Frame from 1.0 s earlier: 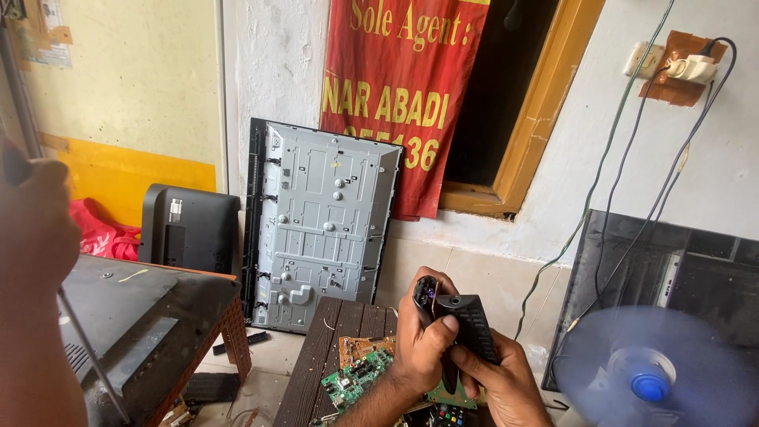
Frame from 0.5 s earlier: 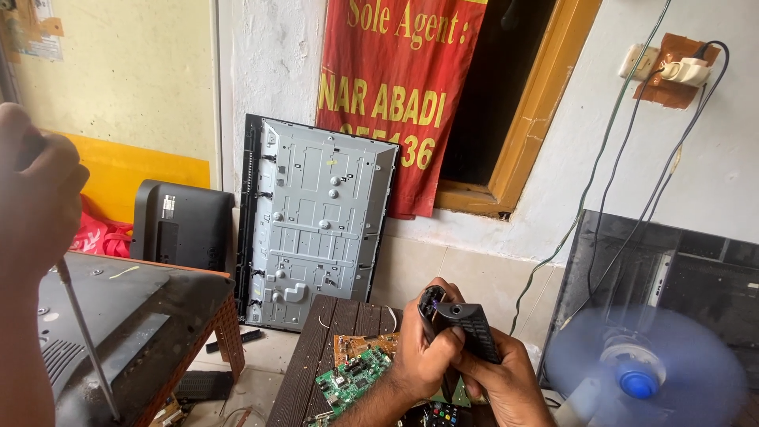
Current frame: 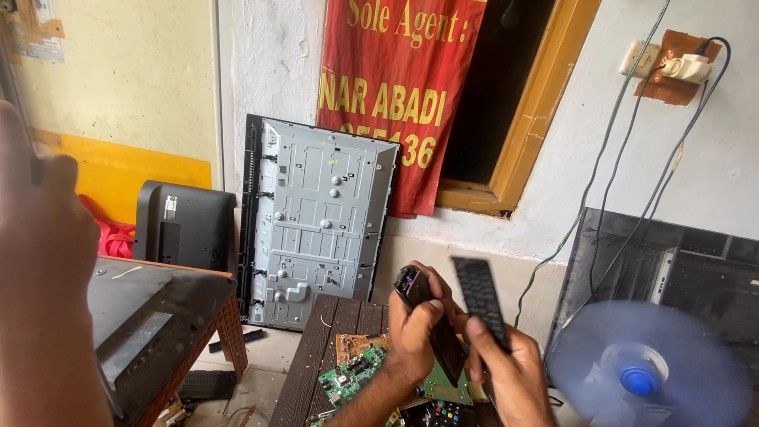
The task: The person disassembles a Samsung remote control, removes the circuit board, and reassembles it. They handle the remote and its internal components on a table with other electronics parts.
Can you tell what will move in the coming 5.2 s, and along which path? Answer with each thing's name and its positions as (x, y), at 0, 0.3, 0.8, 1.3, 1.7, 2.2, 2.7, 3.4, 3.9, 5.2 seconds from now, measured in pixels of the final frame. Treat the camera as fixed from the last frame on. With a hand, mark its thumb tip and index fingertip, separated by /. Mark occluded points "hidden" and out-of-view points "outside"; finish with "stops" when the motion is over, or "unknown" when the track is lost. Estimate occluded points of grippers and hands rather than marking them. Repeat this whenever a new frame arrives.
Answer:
black remote back shell with circuit board: (432, 323) (424, 319) (432, 316) (412, 317) (414, 319) (414, 322) (419, 322) (417, 318) (423, 321) (414, 309)
black remote front keypad cover: (484, 313) (465, 329) (472, 329) (458, 319) (450, 300) (444, 311) (470, 304) (474, 298) (461, 303) (426, 300)
left hand: (440, 308)/(440, 299) (428, 305)/(431, 289) (446, 297)/(453, 287) (402, 276)/(401, 277) (397, 269)/(403, 280) (399, 267)/(407, 281) (382, 252)/(407, 277) (388, 251)/(409, 275) (389, 254)/(409, 276) (440, 289)/(434, 276)
right hand: (472, 326)/(469, 351) (449, 345)/(456, 326) (443, 343)/(451, 332) (443, 340)/(447, 346) (448, 333)/(433, 328) (437, 347)/(427, 328) (485, 313)/(451, 318) (486, 319)/(455, 312) (471, 322)/(440, 312) (439, 335)/(433, 305)

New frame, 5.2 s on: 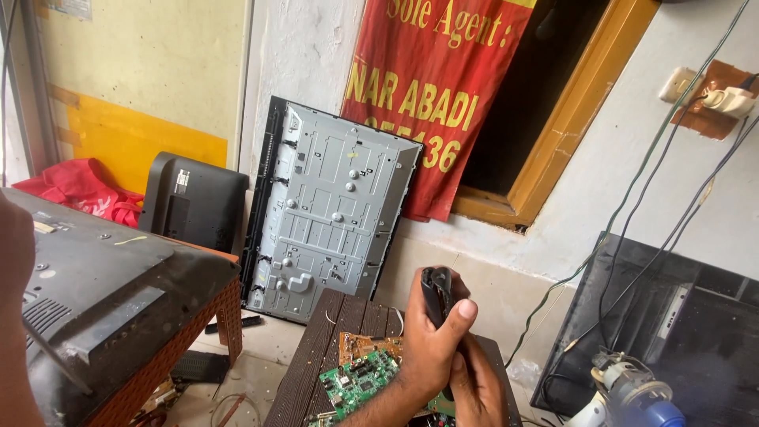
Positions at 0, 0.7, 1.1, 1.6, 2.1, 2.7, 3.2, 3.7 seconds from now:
black remote back shell with circuit board: (434, 318) (440, 324) (459, 324) (465, 331) (436, 324) (433, 336) (421, 341) (432, 339)
black remote front keypad cover: (447, 311) (455, 317) (477, 312) (484, 321) (445, 321) (441, 332) (430, 336) (439, 337)
left hand: (470, 302)/(459, 286) (465, 336)/(479, 323) (506, 313)/(497, 305) (514, 331)/(505, 325) (398, 262)/(443, 289) (412, 272)/(412, 269) (401, 278)/(424, 305) (429, 275)/(437, 300)
right hand: (457, 349)/(450, 315) (461, 354)/(452, 330) (471, 347)/(468, 311) (474, 355)/(460, 329) (442, 351)/(451, 322) (445, 351)/(440, 339) (430, 360)/(432, 350) (434, 360)/(438, 351)

